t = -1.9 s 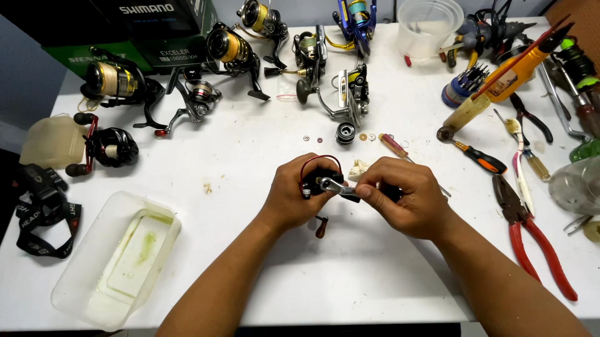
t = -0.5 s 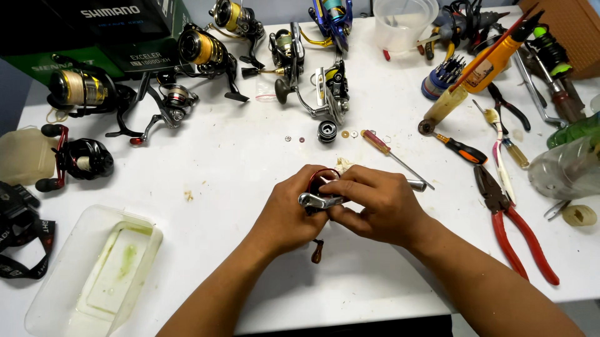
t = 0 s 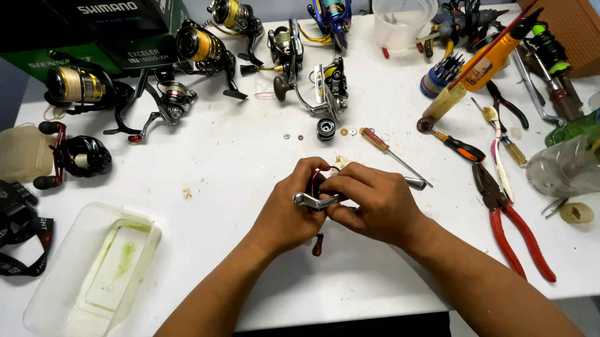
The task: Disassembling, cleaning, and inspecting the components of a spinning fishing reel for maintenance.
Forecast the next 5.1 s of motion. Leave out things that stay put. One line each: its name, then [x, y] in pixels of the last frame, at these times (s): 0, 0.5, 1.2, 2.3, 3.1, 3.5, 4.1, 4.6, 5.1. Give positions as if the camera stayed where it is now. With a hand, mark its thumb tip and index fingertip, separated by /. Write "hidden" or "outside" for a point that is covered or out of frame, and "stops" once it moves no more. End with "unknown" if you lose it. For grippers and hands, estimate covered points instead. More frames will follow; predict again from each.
silver offset ring wrench: [349, 195] [394, 127] [399, 133] [362, 79] [365, 86] stops
small black reel body with wooden handle knob: [315, 205] [310, 194] [301, 191] [300, 185] [303, 193] [308, 198] [311, 202] stops
black reel rotor with red bail wire: [317, 187] [308, 181] [298, 178] [299, 173] [303, 183] [308, 189] [309, 191] stops
small brass rotor nut: hidden [308, 183] [299, 179] [300, 174] hidden hidden [314, 192] [312, 191] hidden
left hand: [324, 202]/[327, 171] [328, 191]/[317, 171] [316, 183]/[302, 168] [311, 180]/[300, 167] [314, 190]/[306, 173] [318, 196]/[312, 180] [324, 200]/[313, 184] [324, 199]/[312, 182] [320, 204]/[314, 186]
right hand: [324, 197]/[323, 187] [386, 134]/[375, 118] [397, 139]/[396, 125] [347, 75]/[345, 66] [308, 183]/[313, 178] [314, 188]/[317, 182] [325, 198]/[315, 188] stops

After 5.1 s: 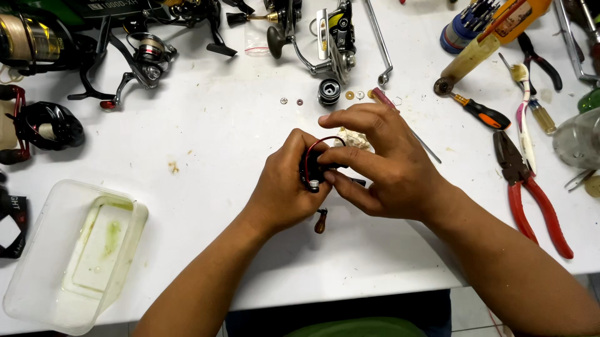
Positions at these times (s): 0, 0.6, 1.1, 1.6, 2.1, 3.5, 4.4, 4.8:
small black reel body with wooden handle knob: [314, 176] [312, 178] [313, 176] [311, 178] [313, 178] [234, 129] [307, 174] [309, 175]
black reel rotor with red bail wire: [314, 165] [313, 166] [312, 165] [310, 167] [311, 167] [231, 114] [308, 162] [310, 164]
small brass rotor nut: hidden hidden [328, 163] [353, 148] [360, 133] hidden [261, 101] [261, 101]
left hand: [325, 177]/[318, 156] [323, 181]/[318, 158] [337, 173]/[320, 156] [340, 178]/[325, 157] [339, 177]/[324, 157] [253, 115]/[236, 101] [332, 178]/[320, 148] [336, 181]/[323, 152]
right hand: [327, 170]/[324, 156] [328, 175]/[317, 147] [335, 172]/[336, 151] [365, 146]/[351, 142] [370, 132]/[348, 140] [292, 93]/[284, 89] [322, 180]/[316, 139] [329, 175]/[318, 137]

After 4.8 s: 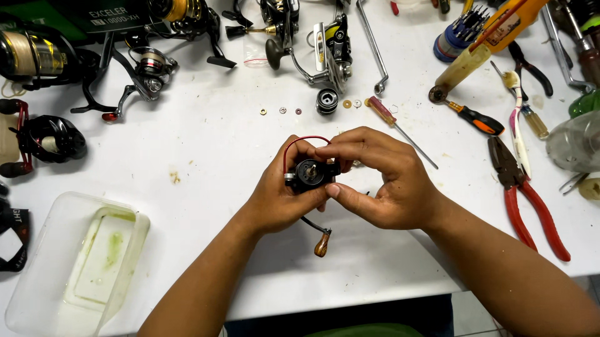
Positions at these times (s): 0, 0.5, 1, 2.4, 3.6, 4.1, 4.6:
black reel rotor with red bail wire: [311, 172] [313, 173] [312, 173] [309, 177] [345, 137] [351, 137] [353, 145]
left hand: [336, 189]/[323, 160] [334, 186]/[320, 158] [338, 182]/[327, 151] [327, 194]/[325, 150] [327, 192]/[331, 155] [331, 193]/[328, 157] [335, 202]/[318, 186]
right hand: [329, 184]/[319, 147] [330, 182]/[320, 149] [332, 174]/[324, 149] [327, 176]/[316, 157] [357, 143]/[338, 129] [369, 129]/[336, 137] [371, 134]/[335, 146]

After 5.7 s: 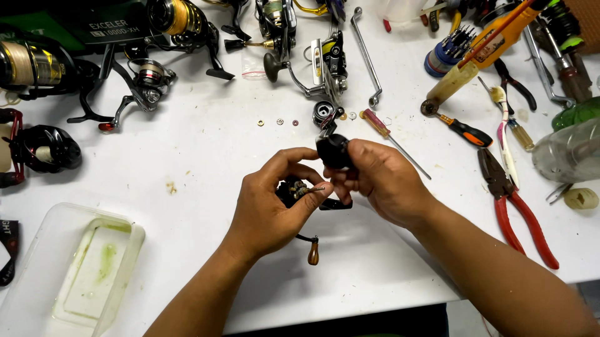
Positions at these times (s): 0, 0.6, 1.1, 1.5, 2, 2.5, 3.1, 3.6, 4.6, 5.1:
small black reel body with wooden handle knob: [294, 193] [298, 193] [301, 193] [283, 180] [294, 188] [307, 197] [303, 191] [305, 193] [296, 184] [304, 186]
black reel rotor with red bail wire: [335, 151] [331, 173] [331, 179] [300, 151] [318, 165] [327, 177] [326, 166] [329, 170] [319, 156] [326, 160]
crumpled stained white tissue: hidden [358, 153] [358, 153] [358, 153] [362, 150] [359, 179] [389, 137] [358, 165] [376, 145] [379, 156]
left hand: [328, 191]/[320, 161] [321, 184]/[323, 150] [322, 187]/[331, 158] [294, 162]/[302, 141] [308, 169]/[318, 144] [332, 194]/[328, 160] [320, 181]/[322, 151] [339, 187]/[324, 150] [312, 163]/[318, 142] [323, 168]/[322, 143]
right hand: [360, 139]/[327, 163] [328, 187]/[343, 153] [334, 192]/[352, 159] [407, 98]/[412, 97] [370, 150]/[375, 135] [342, 173]/[340, 168] [386, 134]/[376, 123] [341, 166]/[336, 158] [387, 127]/[363, 123] [348, 157]/[351, 149]

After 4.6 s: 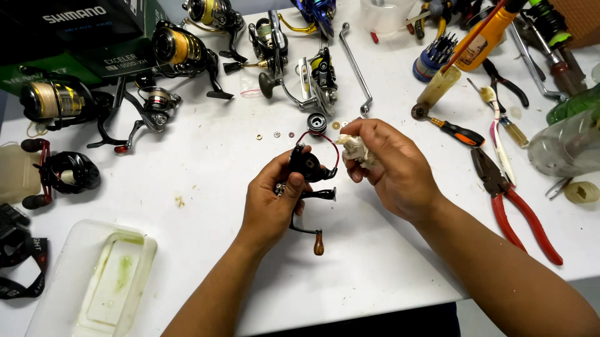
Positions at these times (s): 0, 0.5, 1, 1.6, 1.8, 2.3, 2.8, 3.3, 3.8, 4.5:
small black reel body with wooden handle knob: [286, 191] [297, 193] [318, 210] [311, 213] stops
black reel rotor with red bail wire: [307, 165] [316, 168] [326, 144] [299, 172] [301, 174] [297, 177] [299, 185] [302, 189] [298, 187] [303, 190]
crumpled stained white tissue: [355, 151] [361, 161] [377, 143] [360, 148] [353, 155] [339, 171] [327, 187] [329, 187] [322, 186] [315, 183]
left hand: [300, 171]/[308, 151] [314, 176]/[313, 151] [348, 215]/[322, 156] [309, 185]/[296, 148] [308, 188]/[294, 151] [313, 195]/[295, 157] [322, 204]/[296, 165] [325, 206]/[298, 176] [322, 202]/[291, 174] [326, 204]/[300, 183]
right hand: [369, 134]/[348, 131] [336, 163]/[340, 156] [350, 140]/[355, 132] [352, 149]/[351, 139] [366, 156]/[358, 134] [337, 174]/[341, 166] [325, 190]/[326, 187] [330, 190]/[324, 192] [318, 193]/[315, 180] [324, 188]/[319, 182]

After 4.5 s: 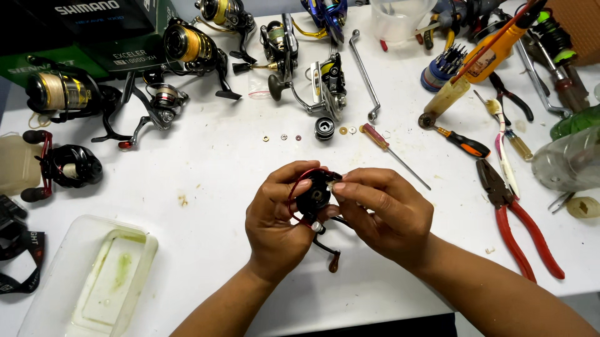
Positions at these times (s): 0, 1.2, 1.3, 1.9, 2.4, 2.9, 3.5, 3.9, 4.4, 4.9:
black reel rotor with red bail wire: [315, 194] [318, 193] [319, 191] [325, 197] [320, 196] [313, 196] [315, 195] [313, 196] [310, 200] [311, 205]
crumpled stained white tissue: [334, 187] [339, 188] [340, 186] [335, 184] [329, 186] [316, 180] [317, 180] [320, 182] stops
left hand: [338, 208]/[312, 187] [335, 202]/[318, 192] [334, 204]/[315, 187] [310, 185]/[318, 174] [324, 190]/[323, 181] [306, 175]/[305, 173] [318, 183]/[316, 176] [315, 179]/[310, 166] [309, 181]/[303, 163] [315, 186]/[291, 178]
right hand: [337, 192]/[333, 186] [337, 191]/[342, 193] [339, 187]/[345, 189] [341, 188]/[344, 192] [334, 189]/[332, 192] [332, 188]/[324, 179] [331, 189]/[325, 183] [324, 193]/[322, 188] [325, 199]/[321, 195] [322, 192]/[315, 176]

